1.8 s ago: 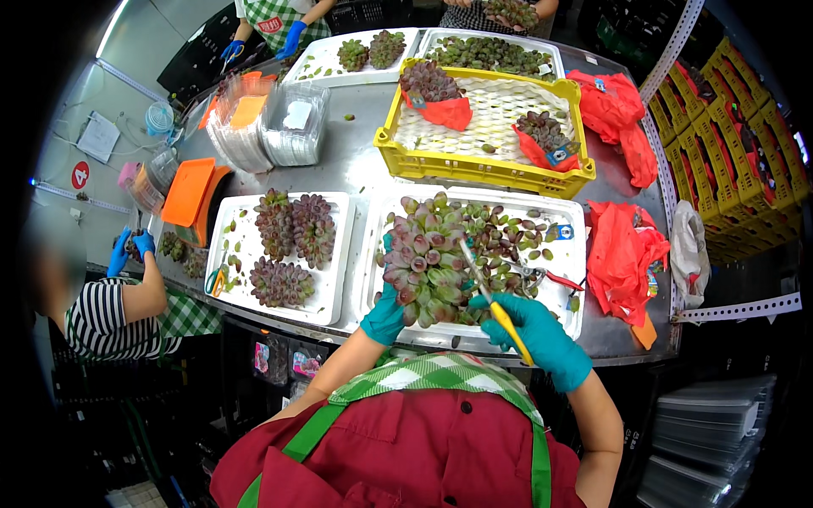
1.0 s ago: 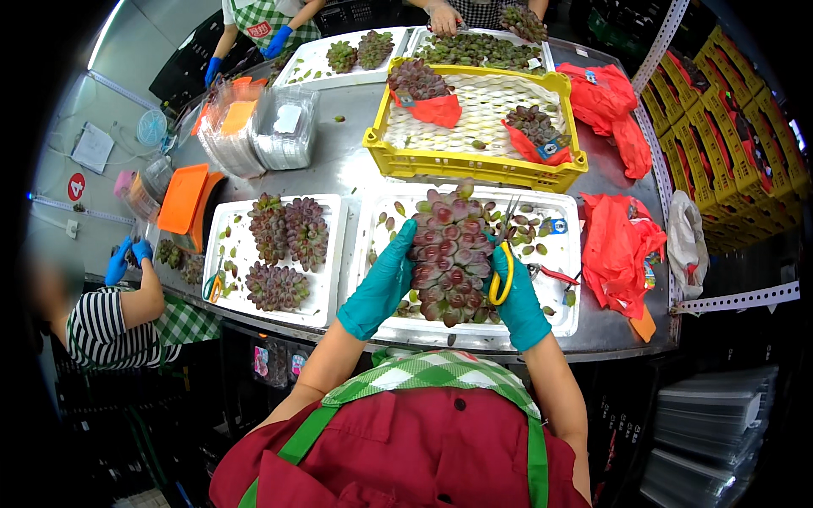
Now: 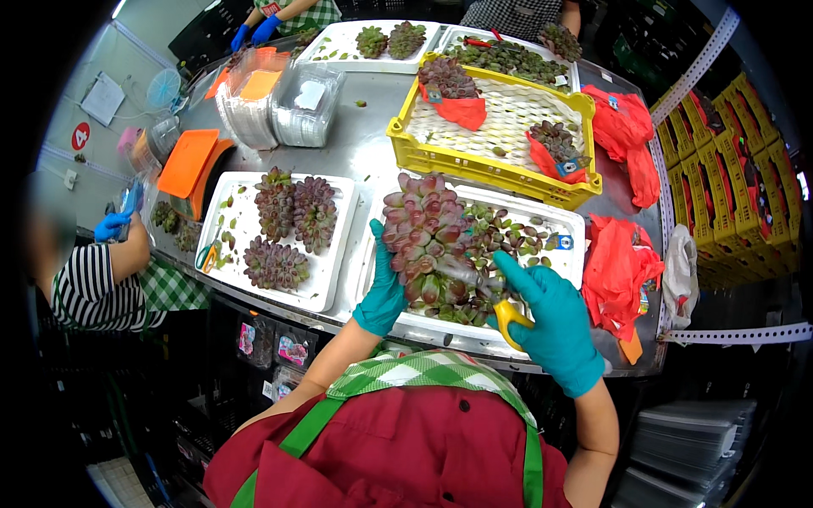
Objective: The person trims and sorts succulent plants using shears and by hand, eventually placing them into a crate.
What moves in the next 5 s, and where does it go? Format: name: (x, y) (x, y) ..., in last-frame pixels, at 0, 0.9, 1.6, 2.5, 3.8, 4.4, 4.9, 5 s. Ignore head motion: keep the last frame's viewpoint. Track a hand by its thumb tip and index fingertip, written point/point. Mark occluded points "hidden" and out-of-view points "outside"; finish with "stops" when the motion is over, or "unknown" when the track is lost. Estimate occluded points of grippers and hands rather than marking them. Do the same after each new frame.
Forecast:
large purple-green grape bunch: (442, 253) (432, 241) (438, 240) (435, 231) (447, 248) (456, 260) stops
scissors with yellow and teal handles: (497, 305) (496, 303) (500, 297) (507, 303) (509, 296) stops
right hand: (502, 318)/(501, 260) (515, 323)/(516, 276) (525, 303)/(513, 266) (527, 305)/(517, 270) (539, 292)/(535, 266) (533, 283)/(539, 282) (527, 284)/(536, 281) (529, 293)/(543, 284)

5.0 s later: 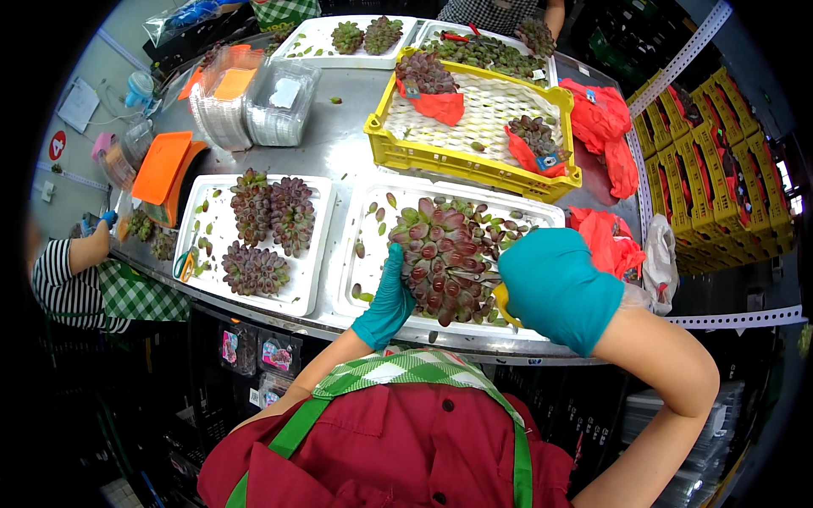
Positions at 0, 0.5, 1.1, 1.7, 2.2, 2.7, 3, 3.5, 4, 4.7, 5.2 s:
large purple-green grape bunch: (442, 258) (417, 255) (452, 263) (435, 266) (430, 255) (458, 233) (476, 232) (442, 237) (426, 232) (430, 255) (427, 254)
scissors with yellow and teal handles: (499, 291) (523, 296) (493, 276) (484, 266) (471, 264) (511, 248) (523, 267) (494, 249) (447, 259) (468, 267) (499, 276)
left hand: (395, 245)/(422, 233) (368, 237)/(401, 221) (445, 248)/(428, 215) (391, 240)/(432, 235) (388, 237)/(429, 228) (434, 224)/(443, 208) (447, 231)/(442, 198) (379, 210)/(440, 197) (389, 227)/(423, 218) (400, 241)/(432, 234) (383, 237)/(417, 227)
right hand: (518, 290)/(531, 280) (526, 309)/(538, 287) (479, 272)/(481, 252) (476, 260)/(461, 252) (453, 270)/(472, 239) (501, 247)/(488, 231) (509, 245)/(495, 225) (473, 263)/(479, 233) (459, 273)/(450, 219) (456, 277)/(459, 238) (527, 274)/(504, 238)

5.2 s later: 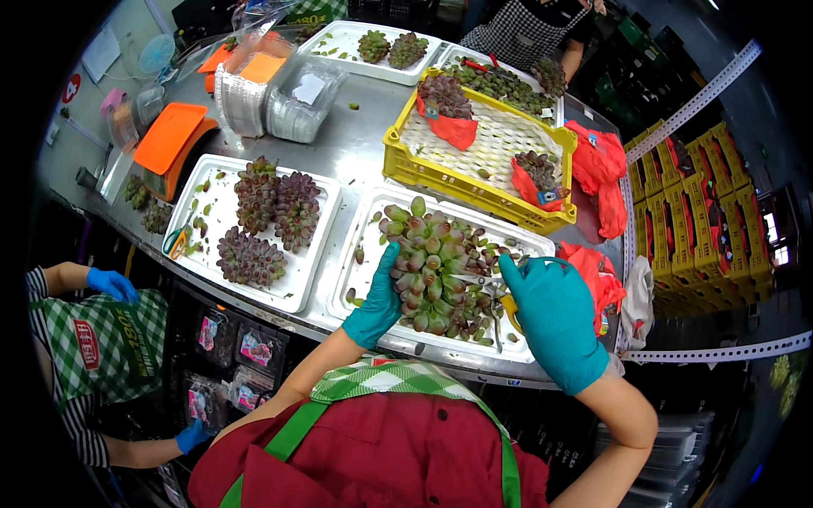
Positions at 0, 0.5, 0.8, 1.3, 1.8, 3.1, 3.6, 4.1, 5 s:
large purple-green grape bunch: (431, 267) (435, 272) (438, 275) (429, 272) (418, 270) (436, 282) (434, 283) (428, 282) (432, 276)
scissors with yellow and teal handles: (502, 293) (485, 285) (485, 289) (495, 302) (535, 308) (494, 309) (495, 309) (509, 301) (484, 325)
right hand: (526, 295)/(511, 259) (501, 294)/(500, 288) (492, 288)/(498, 285) (511, 298)/(509, 289) (544, 314)/(547, 288) (501, 318)/(504, 292) (500, 320)/(500, 293) (517, 316)/(517, 279) (479, 335)/(483, 302)

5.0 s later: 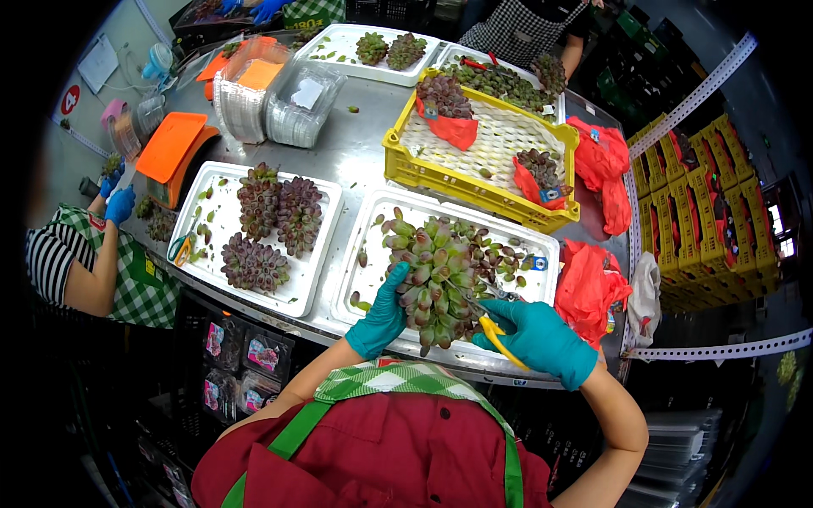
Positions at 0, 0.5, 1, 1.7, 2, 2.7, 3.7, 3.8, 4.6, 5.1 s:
large purple-green grape bunch: (434, 278) (435, 279) (435, 280) (439, 280) (428, 256) (433, 266) (418, 256) (418, 255) (463, 281) (473, 281)
scissors with yellow and teal handles: (486, 326) (517, 309) (482, 336) (491, 336) (472, 361) (478, 321) (489, 336) (490, 341) (500, 286) (507, 293)
left hand: (402, 264)/(424, 259) (399, 260)/(426, 255) (398, 263)/(426, 257) (404, 260)/(430, 257) (396, 237)/(420, 233) (406, 251)/(424, 243) (376, 234)/(414, 229) (376, 234)/(413, 228) (450, 267)/(443, 250) (449, 263)/(463, 252)
right hand: (482, 337)/(486, 304) (532, 302)/(472, 306) (482, 322)/(452, 349) (479, 332)/(457, 338) (469, 379)/(450, 366) (477, 333)/(491, 304) (487, 336)/(500, 330) (488, 341)/(501, 334) (496, 284)/(482, 269) (506, 281)/(481, 270)

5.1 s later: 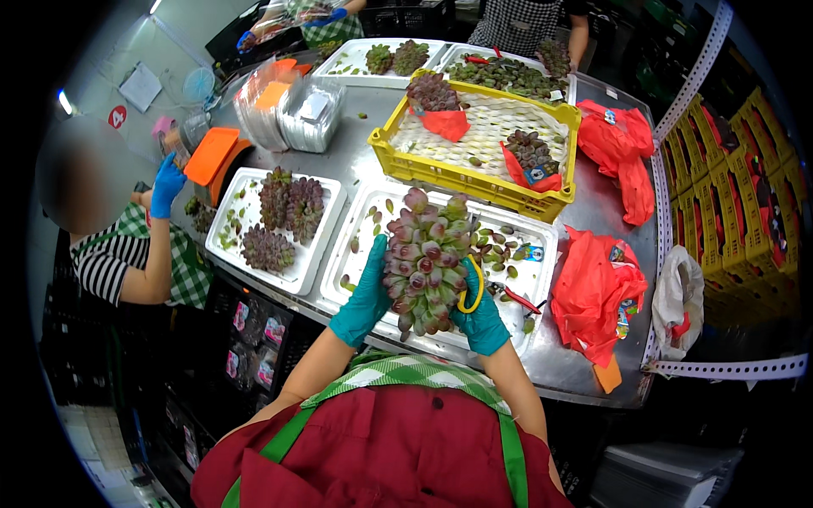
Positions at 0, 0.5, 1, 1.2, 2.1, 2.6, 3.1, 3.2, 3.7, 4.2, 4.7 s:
large purple-green grape bunch: (427, 260) (386, 256) (381, 241) (394, 239) (378, 237) (377, 242) stops
scissors with yellow and teal handles: (473, 277) (433, 239) (419, 246) (426, 243) (399, 262) (387, 238) (388, 240) (390, 241) (397, 250) (393, 250) (402, 249)
left hand: (385, 237)/(417, 231) (344, 234)/(386, 221) (339, 227)/(373, 222) (351, 221)/(380, 219) (340, 225)/(365, 222) (340, 226)/(364, 225) (344, 228)/(368, 227) stops
right hand: (468, 263)/(446, 252) (411, 245)/(426, 220) (398, 254)/(420, 220) (407, 254)/(425, 222) (389, 272)/(400, 259) (389, 244)/(401, 231) (390, 242)/(402, 236) (392, 243)/(403, 237) (401, 256)/(407, 244) (399, 256)/(406, 244) (405, 256)/(407, 237)

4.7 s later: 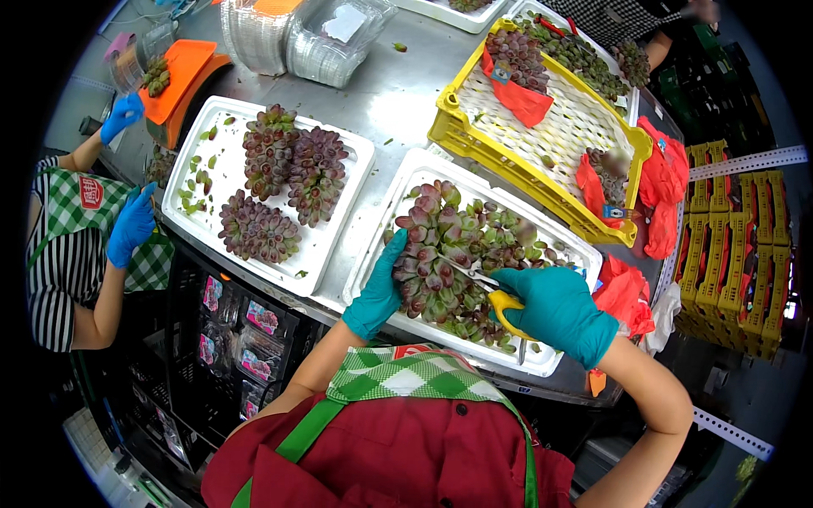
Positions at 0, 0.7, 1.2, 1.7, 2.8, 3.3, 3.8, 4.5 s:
large purple-green grape bunch: (438, 253) (443, 251) (435, 253) (385, 240) (235, 155) stops
scissors with yellow and teal handles: (495, 295) (492, 254) (488, 256) (481, 248) (467, 266) (459, 267) (471, 266) (469, 274)
left hand: (401, 233)/(427, 227) (423, 229)/(425, 218) (397, 233)/(426, 227) (360, 225)/(390, 211) (210, 148)/(225, 144) (208, 127)/(221, 134) (233, 135)/(237, 121) (218, 181)/(217, 163)
right hand: (502, 308)/(501, 278) (483, 252)/(478, 236) (477, 257)/(468, 241) (461, 260)/(466, 224) (453, 270)/(452, 251) (448, 270)/(448, 255) (462, 269)/(461, 258) (459, 277)/(458, 265)

